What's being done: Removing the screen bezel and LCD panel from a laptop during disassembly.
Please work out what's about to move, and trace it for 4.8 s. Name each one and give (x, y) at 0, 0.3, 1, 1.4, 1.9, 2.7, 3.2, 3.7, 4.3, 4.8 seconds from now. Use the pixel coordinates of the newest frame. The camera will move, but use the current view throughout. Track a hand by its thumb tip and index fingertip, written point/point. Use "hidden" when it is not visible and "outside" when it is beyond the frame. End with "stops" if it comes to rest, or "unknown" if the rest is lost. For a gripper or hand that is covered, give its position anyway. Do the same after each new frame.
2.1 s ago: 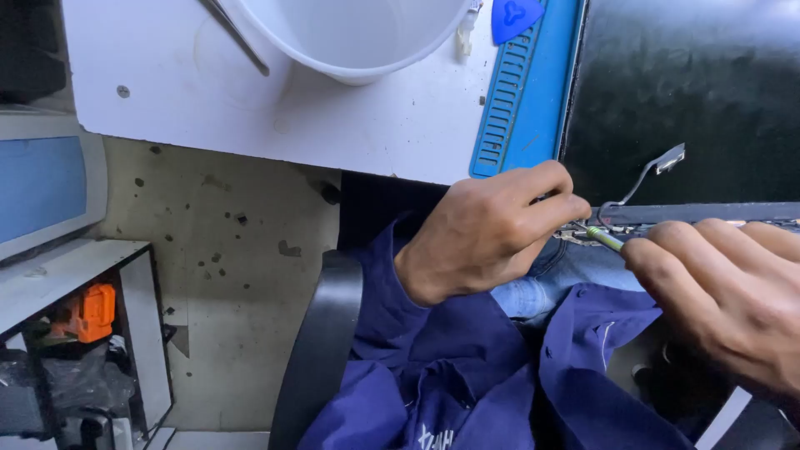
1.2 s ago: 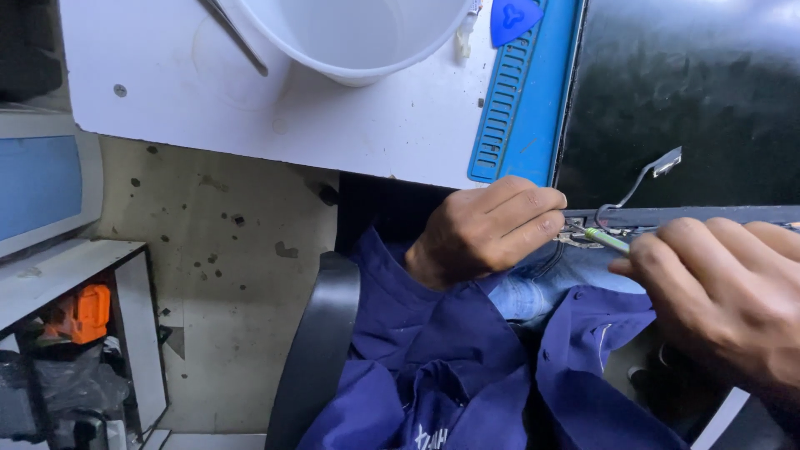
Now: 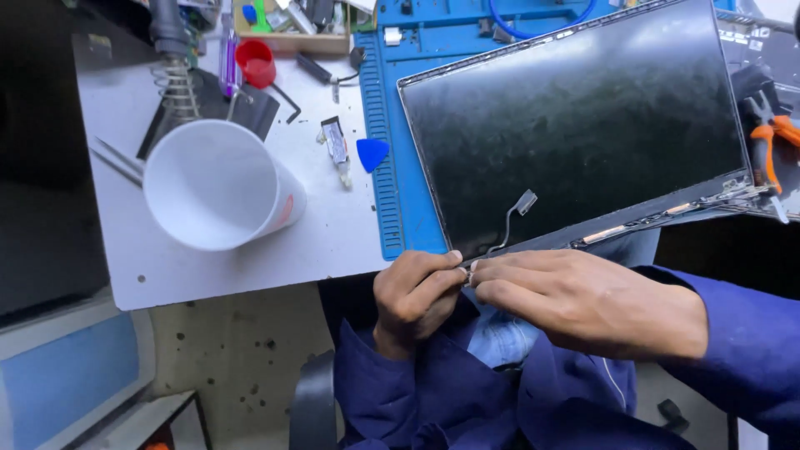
black plastic screen bezel: hidden hidden outside outside outside outside hidden hidden outside (696, 198)
laptop LCD screen assembly: (575, 135) (583, 129) (571, 141) (563, 131) (525, 140) (564, 150) (604, 153) (595, 142) stops
left hand: (459, 269)/(462, 270) (471, 266)/(471, 276) (512, 285)/(502, 285) (503, 281)/(495, 289) (464, 275)/(456, 274) (507, 309)/(495, 312) (559, 362)/(535, 347) outside/(797, 437) (660, 369)/(670, 357) (580, 308)/(590, 296)
right hand: (508, 300)/(481, 299) (525, 295)/(483, 288) outside outside outside outside unknown

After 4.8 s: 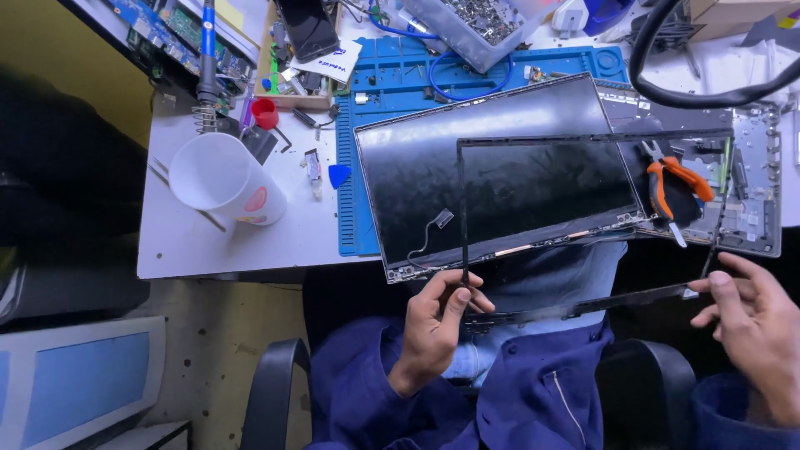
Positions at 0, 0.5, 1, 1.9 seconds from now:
black plastic screen bezel: (592, 222) (580, 225) (539, 239) (631, 168)
left hand: (468, 290)/(480, 283) (446, 280)/(458, 272) (365, 272)/(399, 260) (567, 404)/(578, 335)
right hand: (718, 272)/(734, 252) (732, 278)/(742, 257) (721, 323)/(741, 276) (614, 387)/(619, 341)

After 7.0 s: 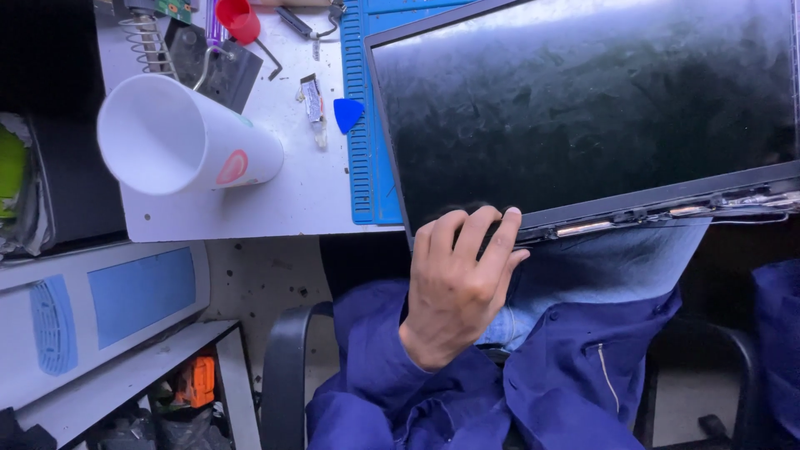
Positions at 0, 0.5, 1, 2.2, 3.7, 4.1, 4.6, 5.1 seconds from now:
black plastic screen bezel: (594, 106) (591, 117) (581, 124) (561, 106) (578, 109) (573, 108) (550, 108) (532, 113)
laptop LCD screen assembly: (594, 106) (587, 117) (581, 120) (557, 105) (578, 109) (573, 108) (550, 108) (532, 113)
left hand: (520, 246)/(513, 216) (519, 238)/(517, 231) (538, 239)/(522, 220) (535, 227)/(530, 225) (521, 214)/(527, 221) (525, 211)/(524, 223) (469, 226)/(477, 219) (432, 235)/(440, 243)

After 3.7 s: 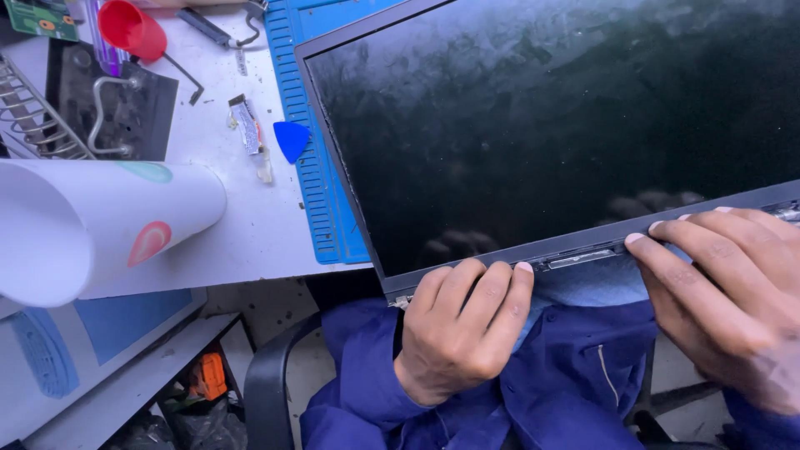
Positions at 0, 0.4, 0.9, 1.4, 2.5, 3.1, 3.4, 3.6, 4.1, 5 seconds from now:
black plastic screen bezel: (581, 125) (575, 126) (546, 128) (525, 134) (565, 117) (536, 130) (529, 129) (526, 126) (528, 124) (516, 119)
laptop LCD screen assembly: (581, 125) (575, 126) (546, 128) (525, 134) (565, 117) (536, 130) (529, 129) (526, 126) (528, 124) (516, 119)
left hand: (515, 266)/(523, 272) (520, 263)/(520, 273) (454, 283)/(463, 270) (413, 293)/(423, 297) (430, 278)/(447, 290) (365, 273)/(365, 265) (573, 330)/(576, 312) (659, 280)/(654, 280) (658, 258)/(650, 272) (672, 262)/(663, 266)
right hand: (644, 256)/(636, 239) (626, 276)/(605, 250) (555, 277)/(542, 273) (545, 277)/(530, 274) (732, 246)/(786, 226) (753, 280)/(734, 283) (742, 277)/(737, 266) (763, 272)/(741, 258) (732, 272)/(721, 264) (745, 261)/(742, 253)

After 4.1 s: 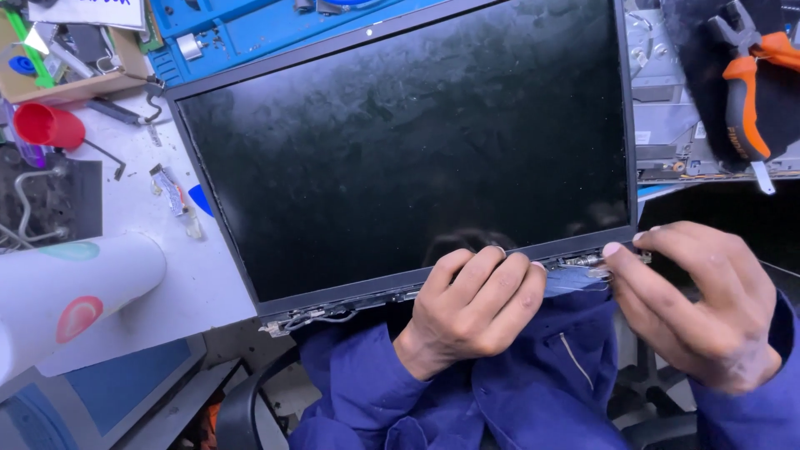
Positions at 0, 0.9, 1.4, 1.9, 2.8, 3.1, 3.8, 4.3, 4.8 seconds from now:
black plastic screen bezel: (415, 155) (406, 152) (404, 152) (398, 169) (400, 170) (404, 169) (470, 171) (503, 165) (498, 163)
laptop LCD screen assembly: (415, 155) (406, 152) (404, 152) (398, 169) (400, 170) (404, 169) (470, 171) (503, 165) (498, 163)
left hand: (534, 261)/(535, 273) (546, 262)/(546, 266) (559, 262)/(563, 259) (541, 287)/(546, 284) (536, 289)/(549, 285) (566, 297)/(572, 285) (635, 286)/(634, 283) (619, 282)/(644, 275) (626, 279)/(639, 277)
right hand: (622, 257)/(608, 253) (638, 244)/(630, 238) (643, 248)/(661, 226) (613, 258)/(612, 269) (622, 280)/(587, 266) (617, 282)/(608, 271) (625, 276)/(598, 280) (627, 273)/(599, 286) (611, 280)/(582, 275)

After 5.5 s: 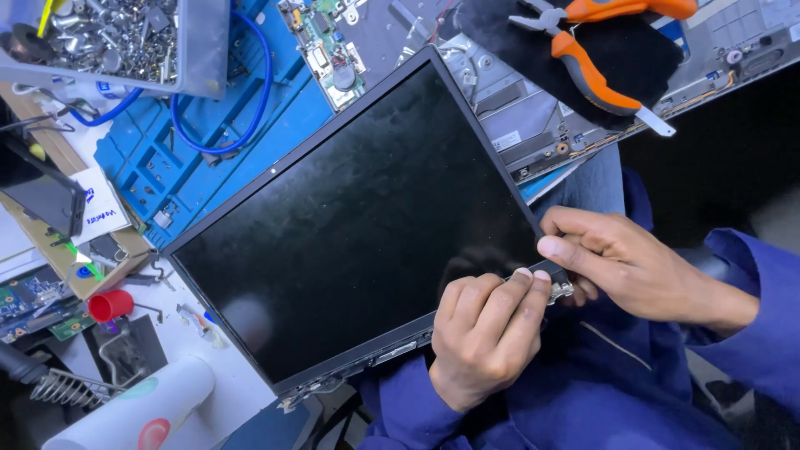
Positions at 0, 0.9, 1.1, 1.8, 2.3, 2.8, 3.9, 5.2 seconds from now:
black plastic screen bezel: (360, 228) (345, 240) (344, 244) (353, 264) (351, 267) (352, 268) (358, 247) (344, 264)
laptop LCD screen assembly: (360, 228) (345, 240) (344, 244) (353, 264) (351, 267) (352, 268) (358, 247) (344, 264)
left hand: (538, 279)/(544, 278) (526, 292)/(522, 300) (527, 295)/(522, 307) (532, 343)/(528, 350) (530, 344)/(526, 351) (533, 344)/(530, 353) (416, 377)/(425, 368) (402, 379)/(414, 365)
right hand: (542, 246)/(560, 268) (528, 217)/(557, 256) (524, 209)/(561, 247) (522, 219)/(556, 257) (517, 200)/(552, 253) (512, 187)/(548, 254) (551, 247)/(530, 213) (494, 337)/(468, 315)

